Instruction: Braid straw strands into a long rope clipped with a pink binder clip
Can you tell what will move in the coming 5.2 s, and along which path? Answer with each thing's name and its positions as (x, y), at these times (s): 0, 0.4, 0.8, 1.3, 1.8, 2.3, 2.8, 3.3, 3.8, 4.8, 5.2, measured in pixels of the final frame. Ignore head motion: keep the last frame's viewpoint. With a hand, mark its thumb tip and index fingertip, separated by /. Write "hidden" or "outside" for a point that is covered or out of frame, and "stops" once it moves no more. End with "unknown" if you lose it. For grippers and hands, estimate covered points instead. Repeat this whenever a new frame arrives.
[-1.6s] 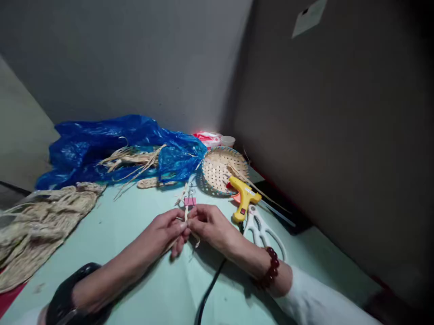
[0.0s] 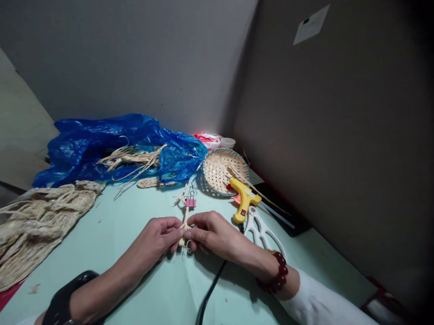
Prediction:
braided straw rope: (185, 225) (188, 223) (185, 226) (187, 224) (186, 228) (187, 227) (185, 230) (186, 229) (185, 225) (181, 216) (163, 204)
left hand: (191, 232)/(185, 242) (187, 232)/(177, 255) (183, 268)/(194, 265) (194, 228)/(185, 243) (186, 231)/(177, 243) (192, 233)/(183, 245) (193, 237)/(186, 248) (185, 238)/(179, 259) (189, 248)/(188, 264) (187, 221)/(186, 233) (172, 206)/(169, 217)
right hand: (185, 233)/(188, 244) (194, 228)/(191, 236) (191, 234)/(186, 247) (189, 233)/(185, 242) (198, 232)/(204, 246) (186, 260)/(184, 265) (200, 240)/(188, 246) (192, 234)/(189, 242) (191, 236)/(183, 241) (191, 229)/(172, 237) (192, 211)/(188, 219)

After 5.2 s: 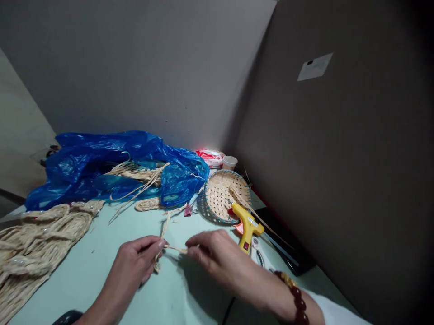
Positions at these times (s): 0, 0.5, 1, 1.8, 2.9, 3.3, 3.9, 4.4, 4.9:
braided straw rope: (163, 237) (159, 230) (160, 231) (162, 234) (165, 230) (167, 228) (170, 227) (170, 226) (172, 220)
pink binder clip: (188, 211) hidden hidden (182, 223) (182, 226) (185, 226) (182, 228) (185, 214) (185, 210)
left hand: (173, 240)/(168, 250) (167, 230)/(161, 245) (167, 232)/(163, 246) (165, 234)/(164, 245) (173, 229)/(168, 240) (175, 227)/(171, 237) (177, 226)/(172, 237) (174, 226)/(171, 237) (176, 223)/(174, 231)
right hand: (194, 249)/(189, 255) (185, 212)/(187, 215) (187, 223)/(189, 226) (188, 229)/(181, 230) (196, 230)/(183, 231) (190, 229)/(187, 227) (188, 230)/(186, 232) (189, 221)/(185, 216) (182, 215)/(189, 217)

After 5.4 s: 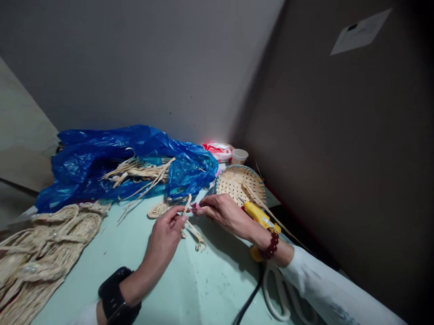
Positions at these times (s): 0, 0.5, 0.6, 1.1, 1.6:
braided straw rope: (184, 215) (189, 221) (190, 220) (195, 245) (202, 246)
pink binder clip: (195, 209) (194, 211) (195, 210) (198, 225) (198, 225)
left hand: (188, 215)/(188, 210) (193, 218)/(200, 216) (194, 221)/(198, 223) (203, 240)/(197, 249) (207, 245)/(202, 249)
right hand: (195, 209)/(200, 216) (192, 213)/(199, 218) (194, 214)/(201, 218) (211, 236)/(209, 234) (211, 253)/(209, 264)

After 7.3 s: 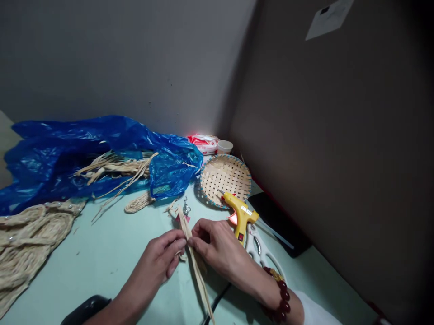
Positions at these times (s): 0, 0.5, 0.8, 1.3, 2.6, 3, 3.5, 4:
long flat straw strand: (196, 266) (198, 271) (196, 273) (194, 276) (195, 295) (193, 295) (200, 299) (195, 301)
left hand: (192, 238)/(189, 244) (194, 241)/(183, 252) (192, 245)/(186, 255) (190, 244)/(188, 253) (191, 239)/(184, 250) (191, 245)/(188, 250) (192, 243)/(188, 249) (194, 247)/(189, 246)
right hand: (193, 240)/(196, 246) (193, 241)/(191, 241) (187, 246)/(191, 244) (186, 239)/(184, 237) (188, 242)/(191, 238) (189, 242)/(188, 240) (191, 239)/(191, 231) (189, 244)/(192, 236)

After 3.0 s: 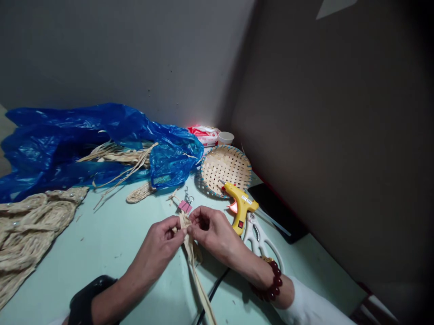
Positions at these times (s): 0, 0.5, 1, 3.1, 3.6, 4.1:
braided straw rope: (186, 232) (187, 231) (186, 231) (183, 228) (182, 231) (179, 223)
long flat straw strand: (195, 275) (202, 279) (197, 281) (200, 256) (215, 239) (189, 218)
left hand: (193, 231)/(190, 235) (194, 229)/(190, 234) (196, 233)/(191, 232) (188, 223)/(183, 237) (186, 229)/(189, 229) (182, 225)/(175, 208)
right hand: (191, 229)/(190, 226) (193, 225)/(193, 218) (191, 230)/(193, 223) (272, 157)/(266, 144) (246, 239)/(230, 245) (183, 226)/(192, 239)

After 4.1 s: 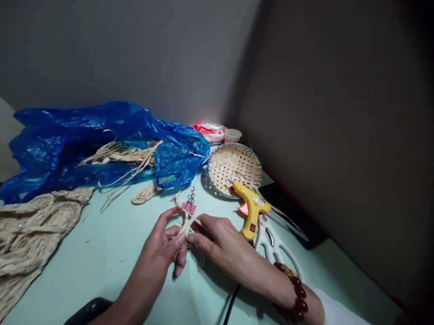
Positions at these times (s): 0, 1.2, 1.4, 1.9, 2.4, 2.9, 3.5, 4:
long flat straw strand: (197, 221) (195, 228) (196, 228) (195, 249) (195, 274) (197, 272) (179, 277) (163, 278)
left hand: (190, 229)/(182, 210) (193, 227)/(183, 232) (191, 227)/(183, 231) (192, 227)/(185, 234) (192, 227)/(186, 228) (195, 224)/(187, 231) (192, 220)/(186, 225) (190, 221)/(190, 232)
right hand: (190, 230)/(201, 243) (197, 225)/(197, 243) (200, 230)/(200, 243) (189, 241)/(192, 261) (197, 230)/(196, 235) (193, 227)/(194, 236) (196, 226)/(196, 238) (192, 222)/(194, 240)

